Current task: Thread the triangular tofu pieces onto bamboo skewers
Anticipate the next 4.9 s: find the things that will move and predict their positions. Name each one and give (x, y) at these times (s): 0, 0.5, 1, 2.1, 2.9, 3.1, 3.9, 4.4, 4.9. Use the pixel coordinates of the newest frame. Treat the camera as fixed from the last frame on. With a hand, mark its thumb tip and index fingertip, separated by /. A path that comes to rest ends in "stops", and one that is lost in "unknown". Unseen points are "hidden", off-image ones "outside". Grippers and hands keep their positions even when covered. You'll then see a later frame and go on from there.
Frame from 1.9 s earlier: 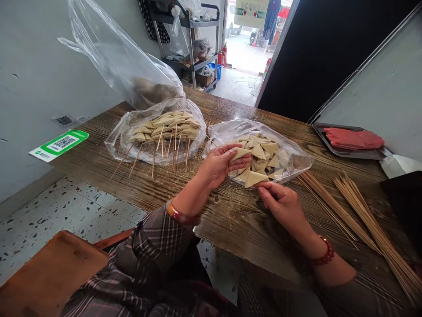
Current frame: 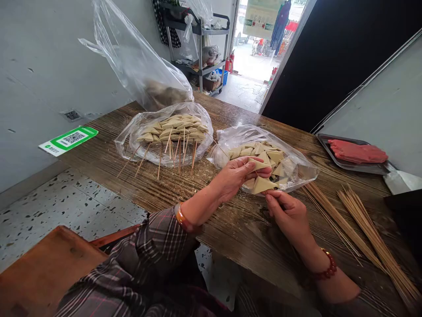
bamboo skewer with tofu triangle: (263, 185) (263, 185) (265, 184) (262, 182) (282, 177) (279, 178) (276, 179) (265, 184) (266, 184)
triangular tofu piece: (259, 166) (260, 167) (264, 170) (262, 168) (276, 163) (274, 164) (271, 165) (260, 171) (261, 171)
left hand: (260, 161)/(265, 164) (263, 163)/(268, 166) (266, 167)/(271, 170) (265, 162)/(270, 171) (248, 165)/(250, 163) (248, 167)/(253, 162) (248, 158)/(249, 158) (249, 155)/(247, 154) (250, 155)/(245, 155)
right hand: (267, 196)/(262, 199) (267, 196)/(262, 199) (268, 195)/(263, 198) (266, 194)/(260, 197) (282, 185)/(275, 185) (280, 186)/(273, 188) (278, 187)/(271, 190) (271, 193)/(265, 196) (271, 194)/(265, 196)

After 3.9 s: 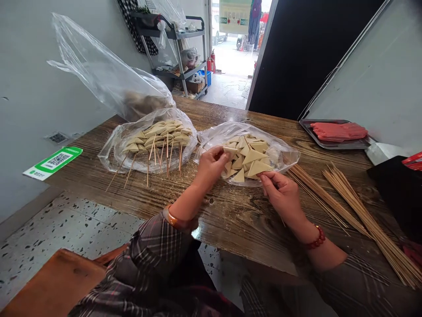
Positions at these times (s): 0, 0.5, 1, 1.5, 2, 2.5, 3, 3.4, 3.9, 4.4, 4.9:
bamboo skewer with tofu triangle: (259, 169) (249, 176) (251, 176) (247, 181) stops
triangular tofu piece: (253, 157) (244, 164) (245, 164) (240, 170) stops
left hand: (230, 154)/(232, 154) (230, 150)/(229, 150) (230, 150)/(227, 151) (221, 147)/(223, 149) (218, 147)/(223, 148) (219, 147)/(222, 148) (219, 147)/(222, 148) (222, 147)/(223, 149) (229, 150)/(233, 149) (223, 146)/(229, 146) (229, 149)/(236, 149)
right hand: (262, 177)/(257, 180) (255, 184)/(252, 187) (255, 184)/(251, 187) (251, 188)/(248, 191) stops

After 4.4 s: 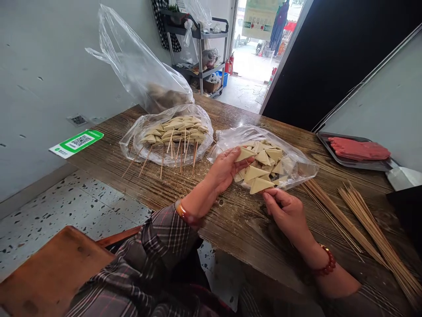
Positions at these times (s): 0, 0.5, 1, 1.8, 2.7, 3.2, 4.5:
bamboo skewer with tofu triangle: (260, 185) (261, 186) (261, 185) (262, 183) (258, 183) (254, 184) (171, 136)
triangular tofu piece: (245, 155) (249, 156) (252, 157) (250, 159) (250, 170) (245, 171) hidden
left hand: (241, 148)/(247, 148) (248, 152)/(254, 152) (251, 153)/(258, 154) (246, 150)/(254, 153) (249, 155)/(255, 156) (247, 153)/(252, 157) (140, 122)/(138, 112)
right hand: (264, 194)/(261, 199) (264, 194)/(261, 200) (264, 194)/(260, 198) (265, 193)/(261, 198) (263, 194)/(256, 190) (262, 198)/(258, 193) (181, 144)/(188, 146)

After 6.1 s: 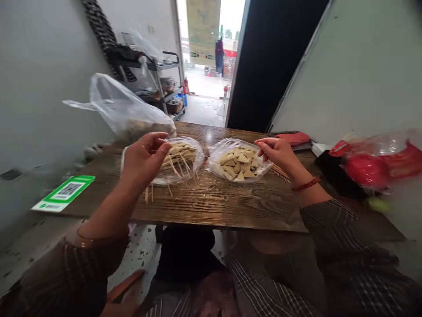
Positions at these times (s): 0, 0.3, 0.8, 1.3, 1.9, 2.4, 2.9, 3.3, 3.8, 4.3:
thin bamboo skewer: hidden hidden hidden hidden hidden hidden hidden (278, 163) (254, 167) (259, 178)
right hand: (256, 145)/(253, 147) (279, 163)/(276, 165) (271, 169)/(272, 170) (275, 168)/(276, 170) (274, 169)/(275, 171) (279, 173)/(280, 176) (281, 172)/(281, 174) (278, 159)/(275, 157) (251, 165)/(248, 166) (251, 163)/(248, 166)

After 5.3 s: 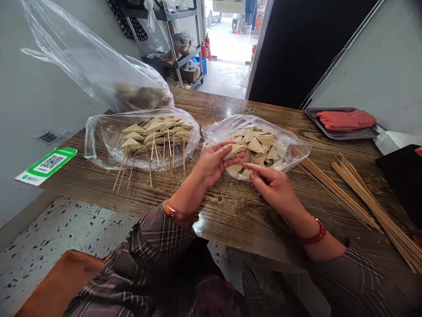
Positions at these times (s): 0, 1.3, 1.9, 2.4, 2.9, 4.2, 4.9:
thin bamboo skewer: (265, 185) (276, 186) hidden hidden (113, 264) hidden hidden
left hand: (234, 146)/(236, 145) (242, 156)/(244, 152) (226, 198)/(225, 196) (142, 249)/(150, 249) (112, 275)/(129, 275) unknown
right hand: (251, 175)/(242, 167) (264, 163)/(258, 163) (223, 209)/(223, 206) (187, 252)/(195, 245) (98, 239)/(110, 235) (161, 220)/(163, 216) (234, 203)/(228, 196)

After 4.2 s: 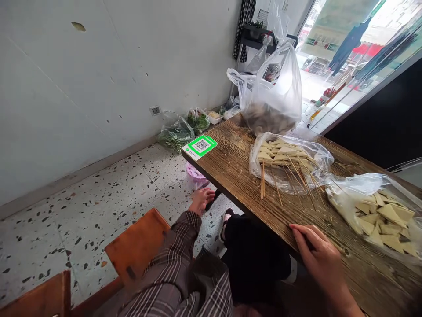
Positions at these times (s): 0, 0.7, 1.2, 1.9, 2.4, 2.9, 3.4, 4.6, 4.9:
triangular tofu piece: hidden hidden hidden hidden hidden (395, 207) (401, 206) (409, 215) (411, 214)
right hand: (295, 233)/(290, 228) (411, 267)/(390, 253) outside outside outside outside outside/(406, 227) (418, 243)/(406, 222) outside/(411, 222)

